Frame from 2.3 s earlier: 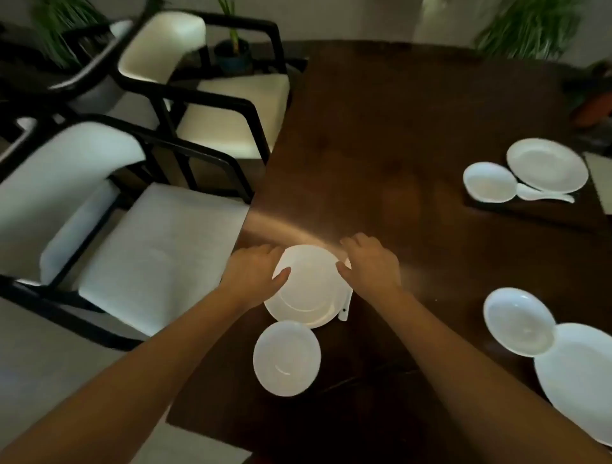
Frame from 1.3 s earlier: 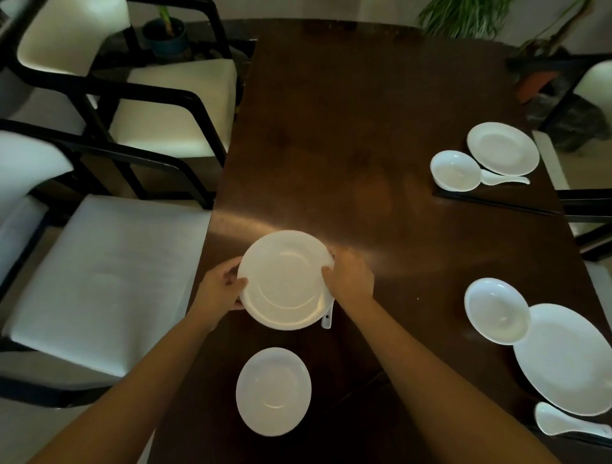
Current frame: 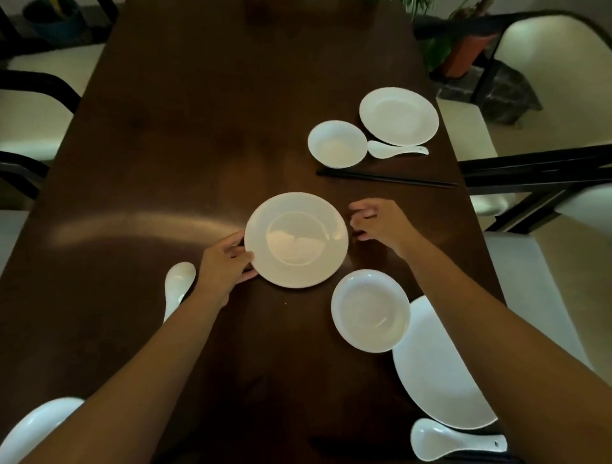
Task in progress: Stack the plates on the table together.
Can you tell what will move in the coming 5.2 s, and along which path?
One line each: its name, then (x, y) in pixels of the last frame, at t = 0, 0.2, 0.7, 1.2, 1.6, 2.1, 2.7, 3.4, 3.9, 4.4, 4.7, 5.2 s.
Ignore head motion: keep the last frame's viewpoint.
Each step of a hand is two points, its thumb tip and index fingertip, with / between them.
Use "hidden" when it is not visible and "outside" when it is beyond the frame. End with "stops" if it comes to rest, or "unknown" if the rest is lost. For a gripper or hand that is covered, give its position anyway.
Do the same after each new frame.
white plate: (449, 364) (449, 364) (456, 360) (498, 266) (357, 234) (310, 218) (307, 226) (322, 210) (322, 210) (325, 203) (321, 208) hidden
white plate: (399, 117) (399, 117) (399, 117) (399, 117) (399, 117) (399, 117) (399, 117) (398, 117) (396, 120) (380, 121) (332, 194) (320, 209)
left hand: (254, 252)/(248, 229) (253, 255)/(250, 231) (254, 255)/(251, 230) (255, 256)/(251, 231) (253, 251)/(251, 232) (267, 229)/(259, 220) (265, 229)/(256, 220) (280, 207)/(272, 197) (280, 206)/(273, 196) (270, 183)/(278, 194) (274, 175)/(277, 192) (275, 208)/(275, 199)
right hand: (354, 224)/(349, 210) (409, 270)/(399, 258) (452, 306)/(447, 305) (511, 211)/(503, 206) (389, 208)/(383, 202) (347, 206)/(347, 199) (418, 133)/(425, 112) (413, 129)/(419, 118) (425, 131)/(428, 124) (416, 134)/(423, 114) (371, 189)/(375, 170) (359, 204)/(362, 193)

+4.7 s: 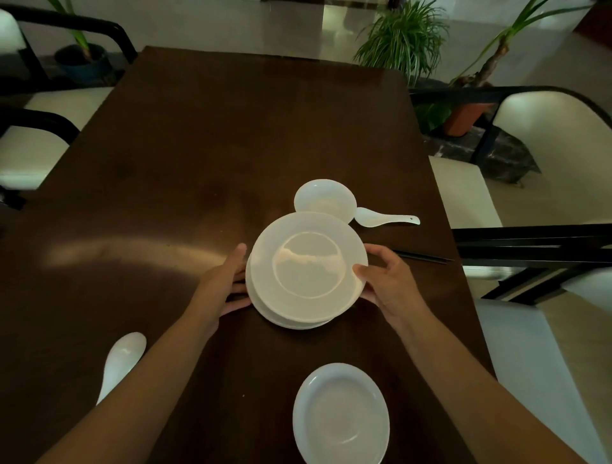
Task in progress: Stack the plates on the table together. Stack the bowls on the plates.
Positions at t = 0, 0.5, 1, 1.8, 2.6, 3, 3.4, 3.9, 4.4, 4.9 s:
white plate: (309, 267) (297, 279) (252, 297) (201, 389) (182, 411) stops
small white bowl: outside outside outside outside outside outside (103, 453) (186, 400) (176, 406) (176, 406)
left hand: (246, 243)/(250, 258) (246, 276)/(249, 264) (195, 300)/(200, 287) (134, 400)/(142, 380) outside outside (53, 427)/(83, 369) (150, 380)/(168, 334) (143, 392)/(158, 345) (140, 399)/(156, 352)
right hand: (353, 264)/(358, 245) (340, 278)/(345, 265) (296, 288)/(304, 269) (258, 367)/(272, 361) outside outside (170, 428)/(181, 374) (236, 390)/(242, 347) (374, 442)/(412, 405) (375, 455)/(388, 410)

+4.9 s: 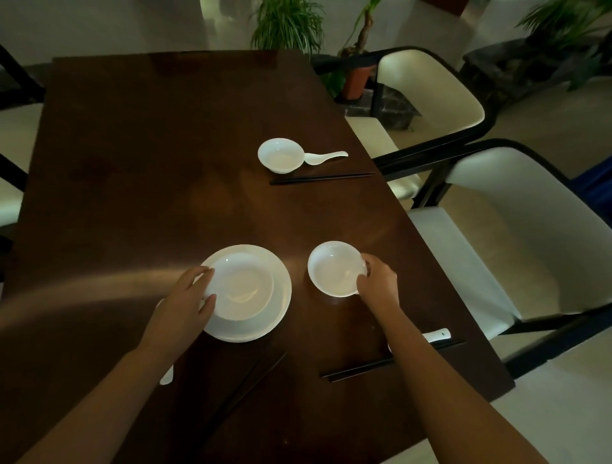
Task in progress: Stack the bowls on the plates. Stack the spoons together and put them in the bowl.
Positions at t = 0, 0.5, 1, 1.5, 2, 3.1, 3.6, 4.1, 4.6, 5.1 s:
small white bowl: (338, 269) (245, 270) (243, 283) (245, 281) (245, 281) (245, 281) hidden hidden hidden hidden
small white bowl: (281, 155) (281, 155) (281, 155) (281, 155) (280, 154) (241, 258) (243, 269) stops
white ceramic spoon: (164, 349) (164, 349) (164, 349) (164, 349) (164, 349) (164, 349) (164, 349) (164, 349) (164, 349) (150, 345)
left hand: (213, 294)/(209, 267) (203, 278)/(210, 277) (205, 287)/(212, 276) (211, 282)/(211, 272) (213, 279)/(210, 269) (208, 261)/(213, 267) (211, 275)/(211, 265) (182, 286)/(184, 280) (175, 357)/(163, 360) (161, 370)/(173, 364)
right hand: (363, 276)/(362, 254) (276, 265)/(268, 242) (270, 275)/(267, 253) (289, 202)/(288, 181) (294, 171)/(287, 165) (270, 282)/(260, 274) (276, 267)/(269, 248) (288, 254)/(284, 252) (177, 348)/(179, 345) (169, 341)/(172, 336)

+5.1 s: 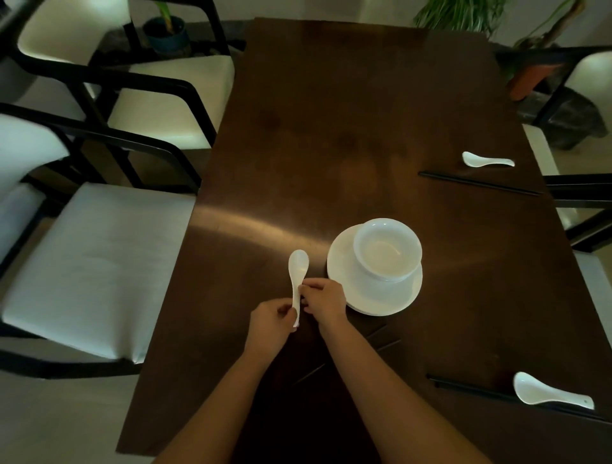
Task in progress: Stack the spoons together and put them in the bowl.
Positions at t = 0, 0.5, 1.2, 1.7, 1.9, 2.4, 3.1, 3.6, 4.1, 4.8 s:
white ceramic spoon: (297, 283) (364, 297) (481, 324) (534, 309) (551, 298) hidden hidden hidden hidden hidden
white ceramic spoon: (549, 393) (549, 393) (538, 393) (600, 325) (579, 305) (552, 269) (486, 164) (468, 156) (489, 156) hidden
white ceramic spoon: (486, 161) (486, 161) (486, 161) (486, 161) (486, 161) (486, 161) (486, 161) (510, 129) (479, 157) (431, 166)
left hand: (294, 307)/(302, 306) (366, 282)/(374, 285) (481, 313)/(479, 308) (531, 296)/(532, 297) (561, 290)/(554, 291) (539, 264)/(539, 258) (471, 180)/(472, 180) (456, 171)/(458, 170) (482, 169)/(476, 167) (428, 175)/(419, 179)
right hand: (302, 286)/(302, 282) (372, 295)/(372, 289) (533, 377)/(522, 364) (590, 302)/(597, 301) (573, 284)/(585, 283) (543, 235)/(551, 231) (498, 153)/(491, 147) (508, 129)/(510, 132) (477, 154)/(478, 158) (442, 160)/(445, 148)

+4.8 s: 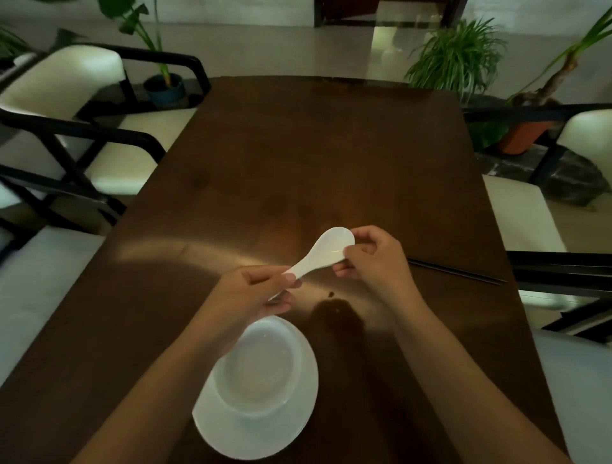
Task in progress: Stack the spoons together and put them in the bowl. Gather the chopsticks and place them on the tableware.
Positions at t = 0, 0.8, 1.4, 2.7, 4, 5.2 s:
white ceramic spoon: (314, 258) (227, 364) (226, 364) stops
pair of black chopsticks: outside outside outside outside (323, 452) (341, 305)
pair of black chopsticks: outside outside outside outside outside (348, 304)
left hand: (294, 275)/(298, 273) (193, 372)/(202, 357) (181, 365)/(180, 350) outside (346, 422)/(366, 421) (342, 274)/(358, 277)
right hand: (342, 246)/(344, 232) (272, 352)/(282, 347) (291, 376)/(300, 349) outside outside (431, 270)/(435, 243)

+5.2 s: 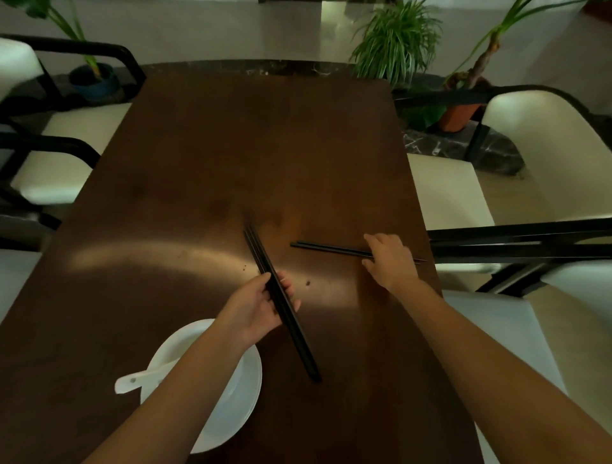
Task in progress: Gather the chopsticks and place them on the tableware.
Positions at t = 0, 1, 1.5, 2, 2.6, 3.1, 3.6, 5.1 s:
pair of black chopsticks: (281, 301) (270, 322) (256, 334) (284, 353) (303, 383) (317, 367) (292, 329) (212, 420)
pair of black chopsticks: (284, 301) (274, 321) (257, 334) (286, 350) (305, 380) (319, 363) (295, 325) (212, 421)
pair of black chopsticks: (357, 253) (310, 269) (264, 325) (294, 339) (311, 366) (324, 351) (303, 312) (223, 409)
left hand: (274, 276)/(289, 277) (271, 282)/(295, 296) (277, 327)/(285, 317) (304, 365)/(316, 342) (307, 380)/(316, 369) (302, 399)/(314, 409) (226, 357)/(260, 349) (134, 459)/(150, 455)
right hand: (362, 258)/(365, 234) (327, 250)/(313, 252) (274, 265)/(264, 246) (271, 332)/(271, 338) (292, 369)/(291, 362) (339, 294)/(334, 301) (320, 259)/(311, 265) (262, 363)/(259, 374)

